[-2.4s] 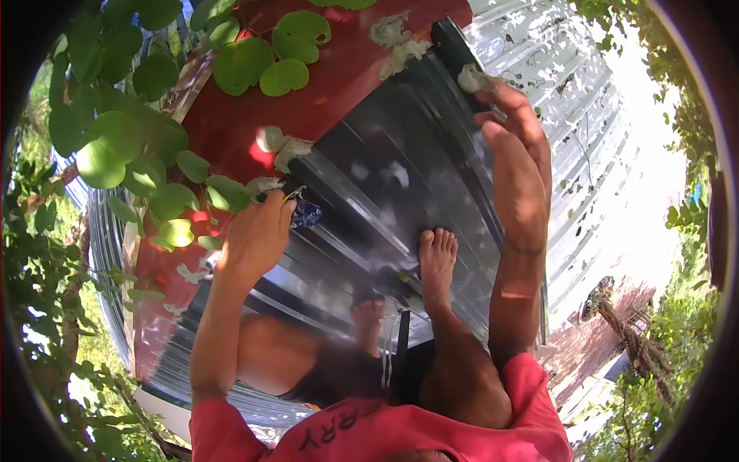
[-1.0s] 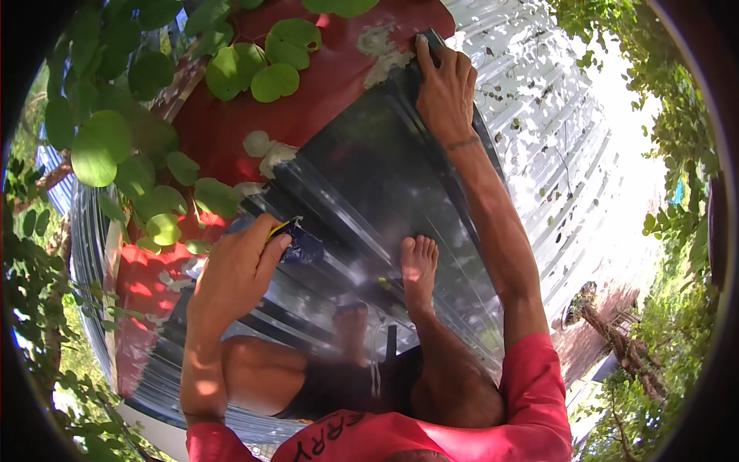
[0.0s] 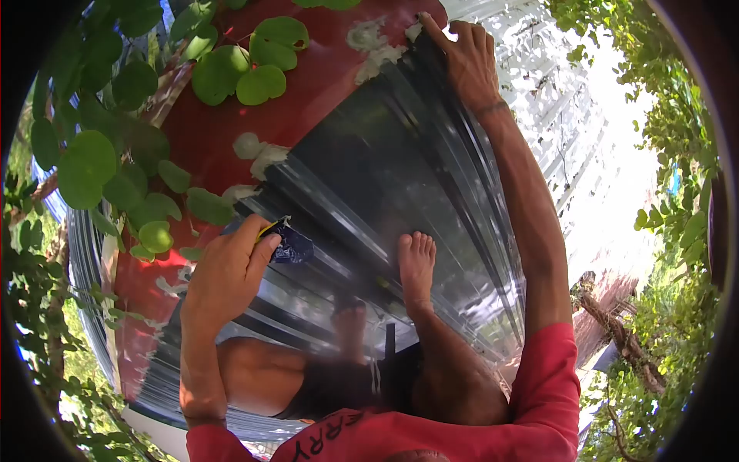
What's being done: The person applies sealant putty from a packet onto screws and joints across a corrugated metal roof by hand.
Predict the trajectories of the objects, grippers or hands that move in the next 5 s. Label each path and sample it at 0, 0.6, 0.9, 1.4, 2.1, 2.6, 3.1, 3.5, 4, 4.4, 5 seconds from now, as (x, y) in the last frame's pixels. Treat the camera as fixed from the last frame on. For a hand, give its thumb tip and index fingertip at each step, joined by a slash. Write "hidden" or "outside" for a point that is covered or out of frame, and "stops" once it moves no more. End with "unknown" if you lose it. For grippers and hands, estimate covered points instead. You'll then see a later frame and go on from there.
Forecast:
blue and yellow sealant packet: (284, 240) (284, 234) (288, 232) (290, 235) (291, 234) (286, 237) (282, 241) (283, 244) (279, 251) stops
left hand: (273, 238)/(269, 230) (274, 228)/(266, 230) (279, 228)/(270, 230) (279, 228)/(272, 233) (282, 229)/(274, 231) (278, 231)/(269, 235) (272, 234)/(265, 240) (274, 236)/(268, 239) (269, 244)/(261, 244) stops
right hand: (453, 49)/(422, 16) (453, 59)/(424, 27) (441, 70)/(411, 44) (453, 56)/(420, 29) (451, 61)/(419, 34) (462, 50)/(421, 29) (474, 50)/(446, 14) (427, 75)/(424, 33) (420, 76)/(408, 37) (431, 82)/(412, 41) (421, 88)/(410, 46)

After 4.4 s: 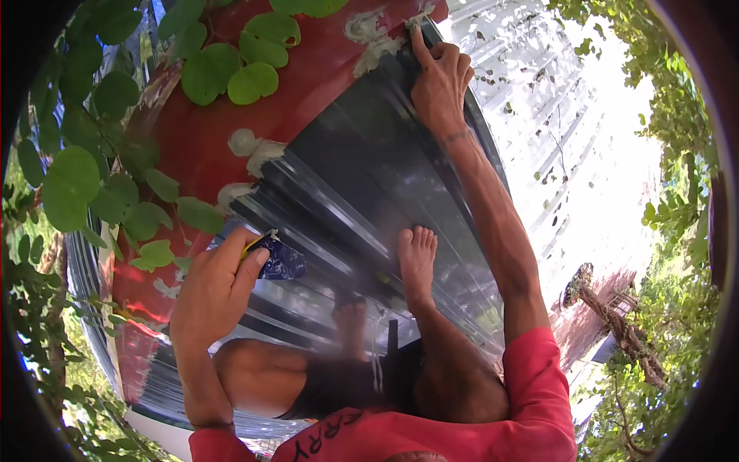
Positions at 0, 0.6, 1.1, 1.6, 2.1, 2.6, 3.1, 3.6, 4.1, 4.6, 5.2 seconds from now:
blue and yellow sealant packet: (274, 255) (276, 253) (275, 258) (271, 264) (272, 263) (274, 257) (278, 252) (281, 248) (302, 237) (279, 191) (246, 160)
left hand: (262, 249)/(255, 249) (267, 249)/(258, 245) (263, 252)/(258, 252) (259, 260)/(248, 254) (261, 258)/(255, 257) (263, 252)/(257, 252) (268, 248)/(262, 242) (271, 242)/(264, 245) (294, 230)/(285, 232) (271, 190)/(278, 186) (249, 159)/(258, 154)
right hand: (431, 74)/(412, 32) (421, 81)/(410, 38) (394, 68)/(400, 29) (399, 69)/(406, 28) (420, 83)/(415, 37) (429, 77)/(406, 37) (423, 77)/(416, 35) (405, 75)/(403, 29) (392, 75)/(391, 32) (505, 122)/(527, 96) unknown

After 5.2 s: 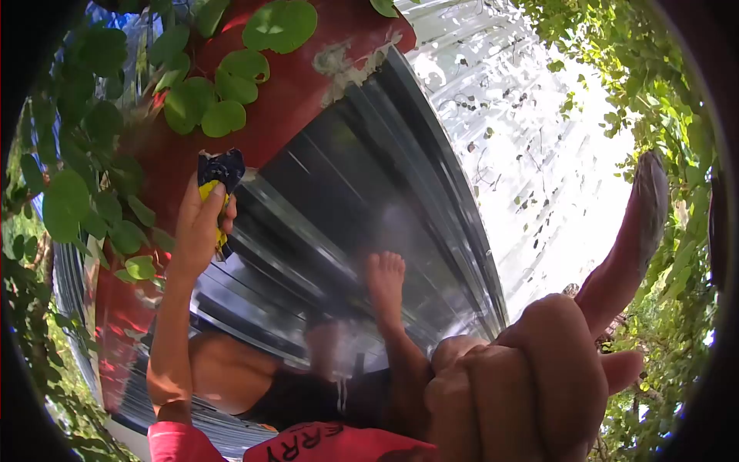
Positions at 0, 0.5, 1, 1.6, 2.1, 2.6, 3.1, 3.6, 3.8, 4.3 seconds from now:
blue and yellow sealant packet: (217, 185) (207, 193) (173, 267) (202, 314) (215, 410) (232, 413) (215, 398) (206, 395) stops
left hand: (220, 184)/(229, 179) (204, 201)/(220, 182) (167, 290)/(165, 266) (217, 334)/(185, 306) (209, 416)/(220, 411) (231, 412)/(236, 409) (201, 402)/(204, 393) stops
right hand: (633, 360)/(652, 171) (596, 366)/(464, 49) (149, 148)/(130, 87) (161, 126)/(155, 105) (176, 121)/(171, 99) (262, 254)/(254, 229) (163, 373)/(155, 378) (168, 366)/(160, 373) (168, 363)/(160, 369) (169, 364)/(161, 367)

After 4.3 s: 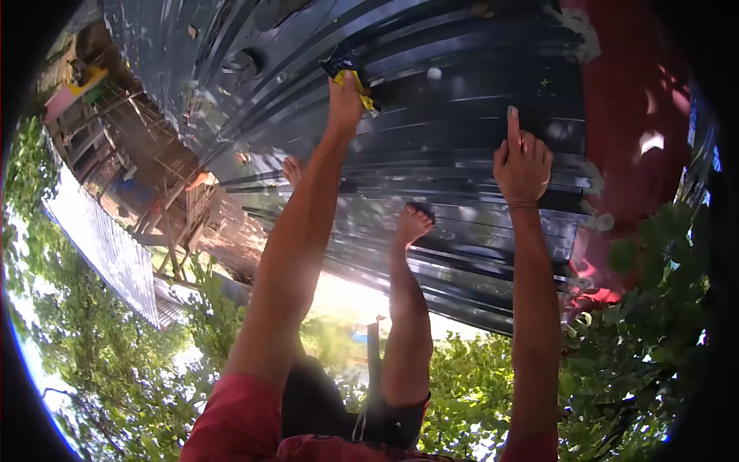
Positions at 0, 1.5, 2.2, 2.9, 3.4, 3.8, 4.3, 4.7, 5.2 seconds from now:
blue and yellow sealant packet: (346, 75) (423, 133) (420, 120) (423, 118) (421, 116) (421, 96) (445, 114) (437, 250) (439, 236)
left hand: (349, 70)/(350, 69) (425, 125)/(453, 122) (423, 114)/(445, 109) (425, 111)/(445, 106) (431, 107)/(454, 103) (438, 98)/(455, 78) (480, 117)/(471, 114) (422, 263)/(453, 242) (418, 242)/(431, 235)
right hand: (507, 140)/(512, 110) (523, 125)/(547, 101) (583, 73)/(582, 33) (633, 101)/(657, 82) (462, 278)/(474, 301) (447, 271)/(454, 290) (445, 261)/(454, 281) stops

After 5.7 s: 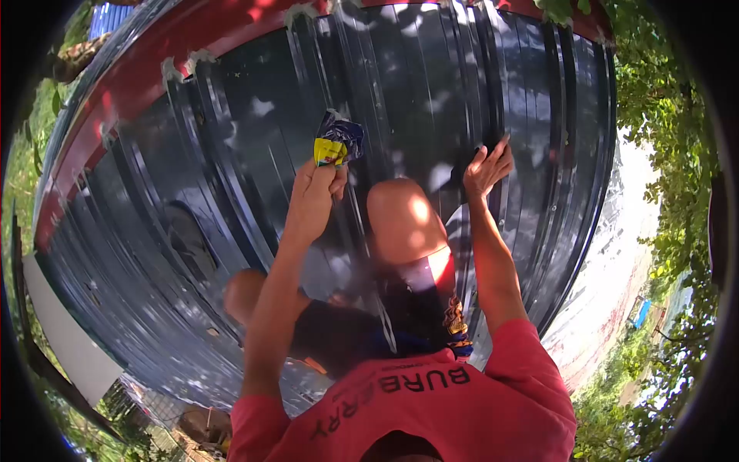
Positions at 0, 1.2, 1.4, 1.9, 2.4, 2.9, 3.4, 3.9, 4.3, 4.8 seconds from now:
blue and yellow sealant packet: (335, 144) (336, 160) (340, 174) (359, 163) (369, 170) (381, 175) (334, 147) (340, 144) stops
left hand: (331, 161)/(346, 172) (321, 160)/(325, 153) (336, 170)/(332, 151) (354, 166)/(351, 168) (363, 176)/(353, 185) (372, 177)/(359, 179) (327, 151)/(323, 147) (337, 153)/(333, 145) (338, 154)/(332, 149) (345, 151)/(338, 152)
right hand: (483, 147)/(506, 136) (462, 169)/(497, 146) (438, 185)/(457, 140) (411, 185)/(395, 149) (406, 174)/(383, 148) (417, 175)/(394, 156) (535, 221)/(534, 204) (507, 234)/(508, 220) (505, 232)/(505, 218) (502, 232)/(504, 215)

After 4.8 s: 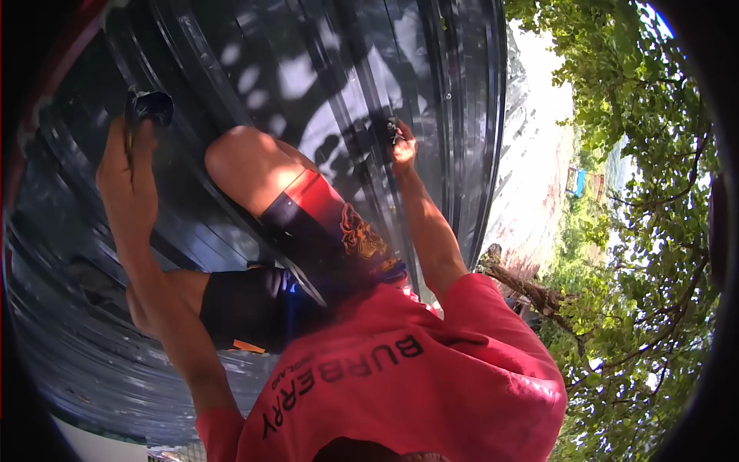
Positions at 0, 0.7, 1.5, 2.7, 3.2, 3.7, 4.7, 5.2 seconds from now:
blue and yellow sealant packet: (146, 111) (141, 119) (142, 124) (159, 114) (329, 83) (356, 89) (355, 98) (355, 96)
left hand: (142, 119)/(146, 124) (138, 126)/(138, 118) (139, 134)/(136, 128) (155, 125)/(150, 122) (323, 90)/(318, 80) (356, 93)/(352, 99) (356, 103)/(351, 108) (357, 102)/(350, 109)
right hand: (396, 136)/(392, 118) (392, 146)/(397, 126) (397, 138)/(403, 118) (386, 151)/(400, 125) (392, 148)/(396, 118) (398, 149)/(400, 120) (380, 156)/(394, 128) (396, 164)/(402, 132)

